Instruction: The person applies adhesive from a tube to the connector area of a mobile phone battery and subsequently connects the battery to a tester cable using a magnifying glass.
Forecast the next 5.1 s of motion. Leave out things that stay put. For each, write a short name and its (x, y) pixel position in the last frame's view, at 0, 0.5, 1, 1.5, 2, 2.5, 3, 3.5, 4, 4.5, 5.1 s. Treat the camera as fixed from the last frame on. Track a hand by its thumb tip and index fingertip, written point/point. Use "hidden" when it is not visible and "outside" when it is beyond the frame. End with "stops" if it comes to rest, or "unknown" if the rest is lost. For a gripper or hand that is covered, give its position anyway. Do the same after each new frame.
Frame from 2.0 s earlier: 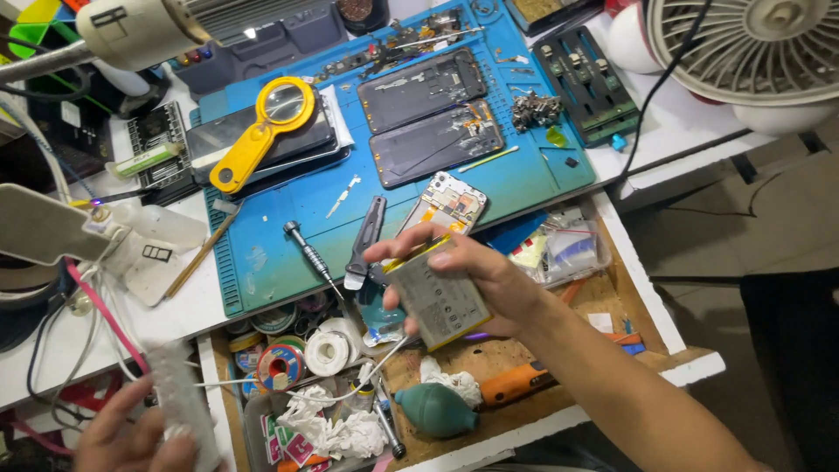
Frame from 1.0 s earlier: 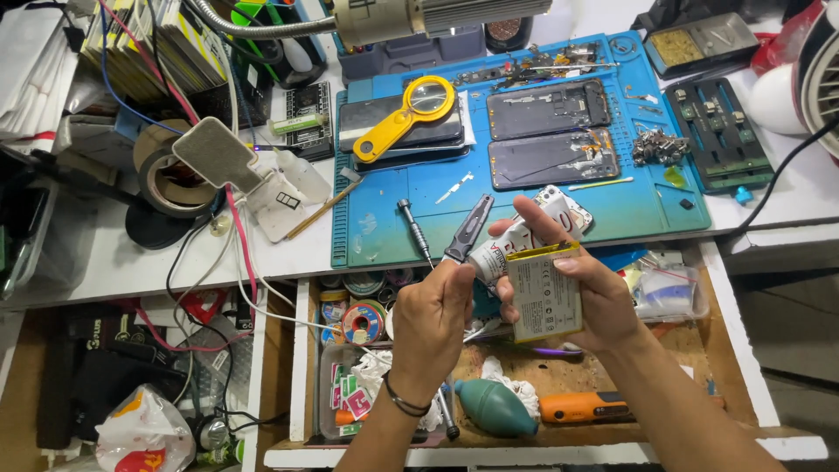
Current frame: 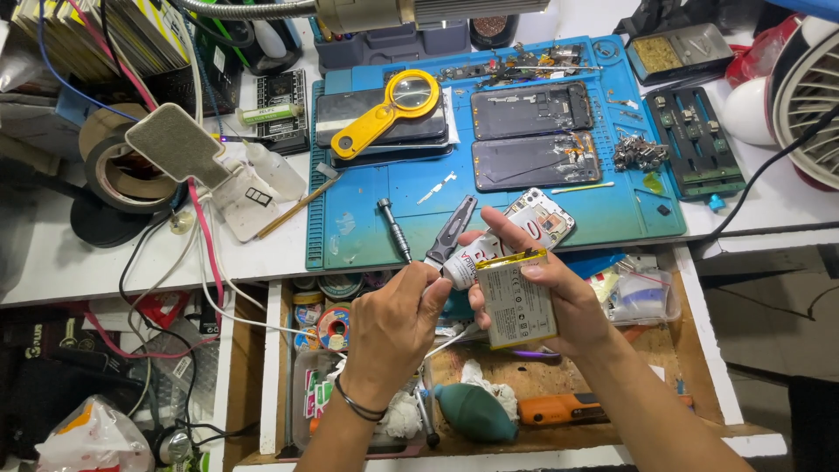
silver phone battery with yellow edges: (516, 299) (521, 297) (520, 298) (515, 286) (521, 278) (514, 279) (515, 280) (518, 280) (538, 267) (541, 268) (524, 301)
white B-7000 glue tube: (496, 245) (498, 244) (496, 247) (494, 237) (504, 230) (499, 234) (498, 234) (500, 233) (522, 219) (524, 218) (502, 249)
small white glue cap: (433, 267) (437, 281) (434, 285) (430, 278) (443, 268) (440, 281) (438, 277) (436, 280) (396, 275) (288, 240) (298, 231)
left hand: (444, 286)/(429, 292) (447, 287)/(439, 281) (447, 290)/(434, 278) (439, 281)/(432, 257) (454, 269)/(450, 250) (453, 279)/(444, 263) (445, 273)/(441, 268) (457, 280)/(440, 252) (417, 276)/(408, 259) (290, 246)/(288, 237) (473, 280)/(461, 197)
right hand: (527, 271)/(482, 211) (529, 269)/(488, 208) (529, 271)/(488, 208) (524, 264)/(487, 200) (526, 254)/(499, 196) (523, 255)/(493, 206) (523, 256)/(496, 205) (526, 254)/(496, 203) (552, 238)/(524, 183) (556, 239)/(525, 181) (529, 275)/(475, 231)

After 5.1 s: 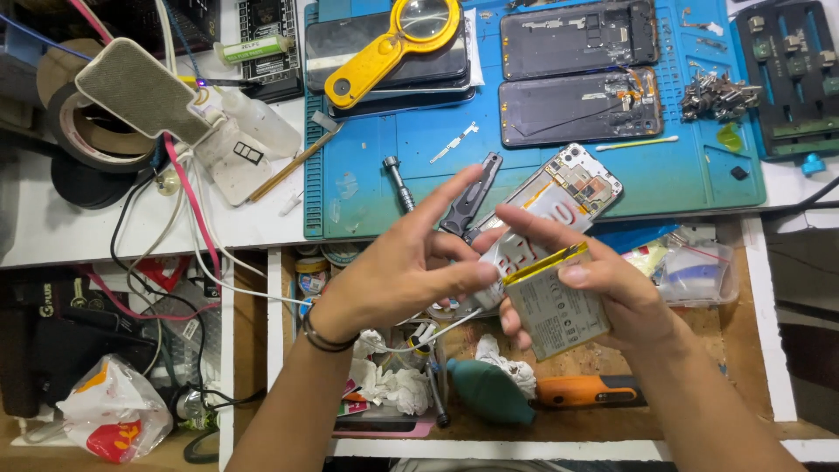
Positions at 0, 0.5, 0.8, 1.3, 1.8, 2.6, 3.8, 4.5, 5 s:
silver phone battery with yellow edges: (556, 303) (563, 297) (510, 316) (529, 306) (520, 306) (517, 309) (517, 309) (520, 314) (523, 314)
white B-7000 glue tube: (531, 237) (297, 195) (372, 266) (429, 291) (425, 285) (428, 286) (424, 288) (402, 288) (307, 258)
left hand: (494, 277)/(482, 167) (328, 256)/(347, 174) (441, 285)/(420, 232) (481, 289)/(455, 263) (468, 287)/(451, 257) (468, 287)/(454, 257) (468, 287)/(450, 259) (433, 298)/(424, 268) (329, 273)/(318, 236)
right hand: (565, 276)/(498, 210) (607, 257)/(513, 218) (525, 262)/(466, 260) (545, 250)/(479, 242) (532, 249)/(467, 233) (529, 257)/(468, 239) (529, 256)/(465, 240) (532, 257)/(467, 241) (527, 254)/(460, 250)

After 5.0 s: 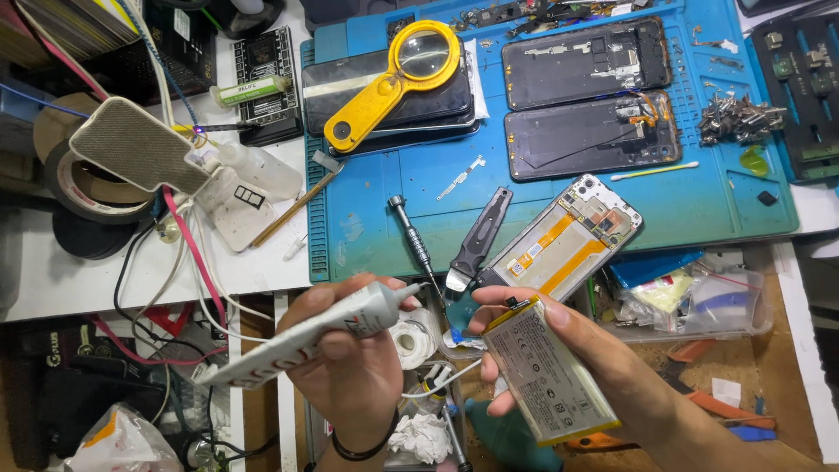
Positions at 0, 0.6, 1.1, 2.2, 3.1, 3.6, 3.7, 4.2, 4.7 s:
silver phone battery with yellow edges: (548, 371) (549, 372) (549, 368) (552, 396) (558, 393) (560, 396) (560, 396) (551, 395) (560, 385)
white B-7000 glue tube: (312, 338) (272, 393) (224, 418) (282, 471) stops
left hand: (337, 343)/(323, 300) (254, 350)/(269, 351) (237, 417)/(260, 361) (319, 435)/(274, 459) (304, 416)/(259, 433) (312, 416)/(274, 417) (313, 416)/(275, 422) (322, 344)/(309, 333) (364, 203)/(358, 195)
right hand: (550, 307)/(475, 296) (551, 307)/(478, 297) (541, 303)/(499, 310) (530, 324)/(494, 335) (528, 322)/(499, 330) (536, 323)/(503, 335) (535, 323)/(502, 335) (524, 332)/(494, 338) (538, 315)/(502, 324)

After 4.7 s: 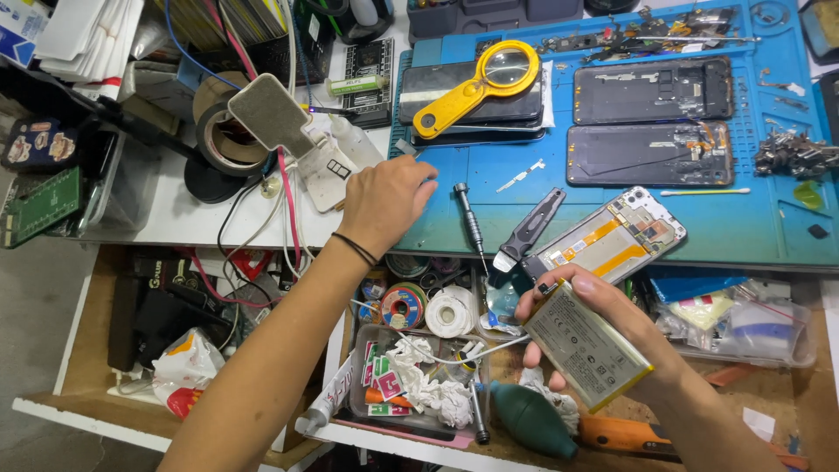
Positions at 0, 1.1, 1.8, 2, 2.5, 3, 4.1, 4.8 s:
silver phone battery with yellow edges: (587, 347) (601, 342) (588, 345) (595, 347) (599, 354) (606, 350) (577, 360) (573, 362)
left hand: (434, 186)/(430, 178) (428, 169)/(424, 176) (496, 302)/(495, 310) (486, 296)/(486, 301) (502, 297)/(498, 295) (502, 299)/(500, 296) (546, 308)/(541, 304) (544, 309)/(540, 305)
right hand: (576, 284)/(543, 291) (591, 279)/(557, 283) (586, 285)/(552, 287) (596, 289)/(553, 292) (598, 289)/(557, 292) (597, 283)/(558, 282) (579, 309)/(542, 306) (576, 314)/(540, 308)

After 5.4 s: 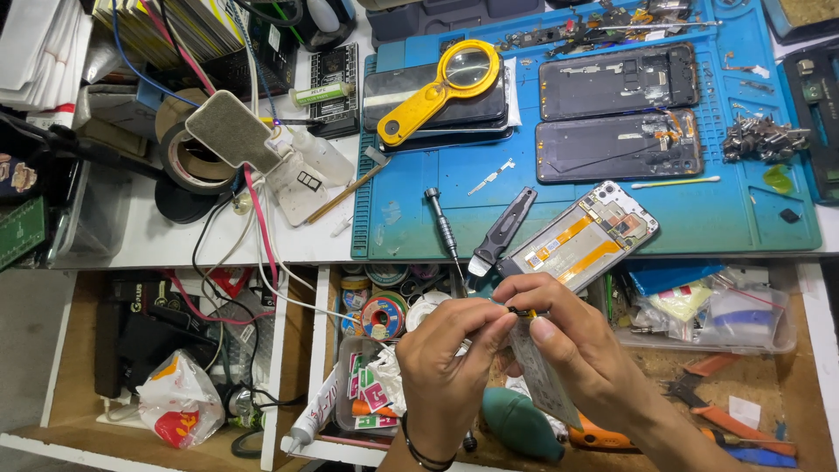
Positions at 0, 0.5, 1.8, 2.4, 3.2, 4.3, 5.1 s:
right hand: (540, 324)/(507, 316) (540, 325)/(506, 317) (545, 307)/(515, 311) (546, 305)/(516, 311) (541, 317)/(511, 318) stops

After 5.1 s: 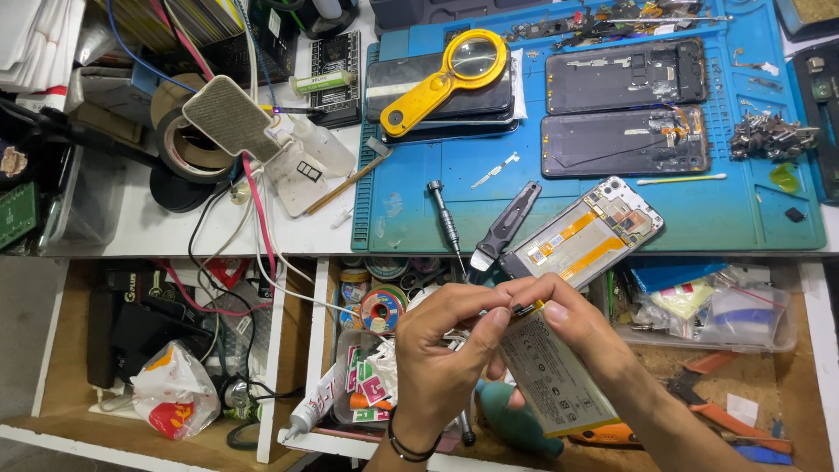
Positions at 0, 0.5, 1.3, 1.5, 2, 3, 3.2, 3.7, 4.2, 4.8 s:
silver phone battery with yellow edges: (553, 371) (551, 375) (562, 366) (560, 366) (559, 366) (557, 365) (557, 368) (568, 362) (558, 360) (529, 341)
left hand: (501, 311)/(508, 305) (510, 309)/(508, 306) (506, 327)/(515, 299) (504, 327)/(516, 299) (509, 330)/(514, 297) (518, 348)/(524, 308) (516, 353)/(522, 310) (500, 364)/(513, 321) (477, 333)/(474, 307) (575, 421)/(501, 284)
right hand: (550, 313)/(514, 313) (545, 315)/(508, 319) (558, 300)/(525, 306) (557, 301)/(521, 306) (558, 300)/(522, 306) (557, 304)/(518, 307) (555, 305)/(516, 310) (562, 292)/(527, 304) (570, 308)/(531, 303) (531, 376)/(516, 326)

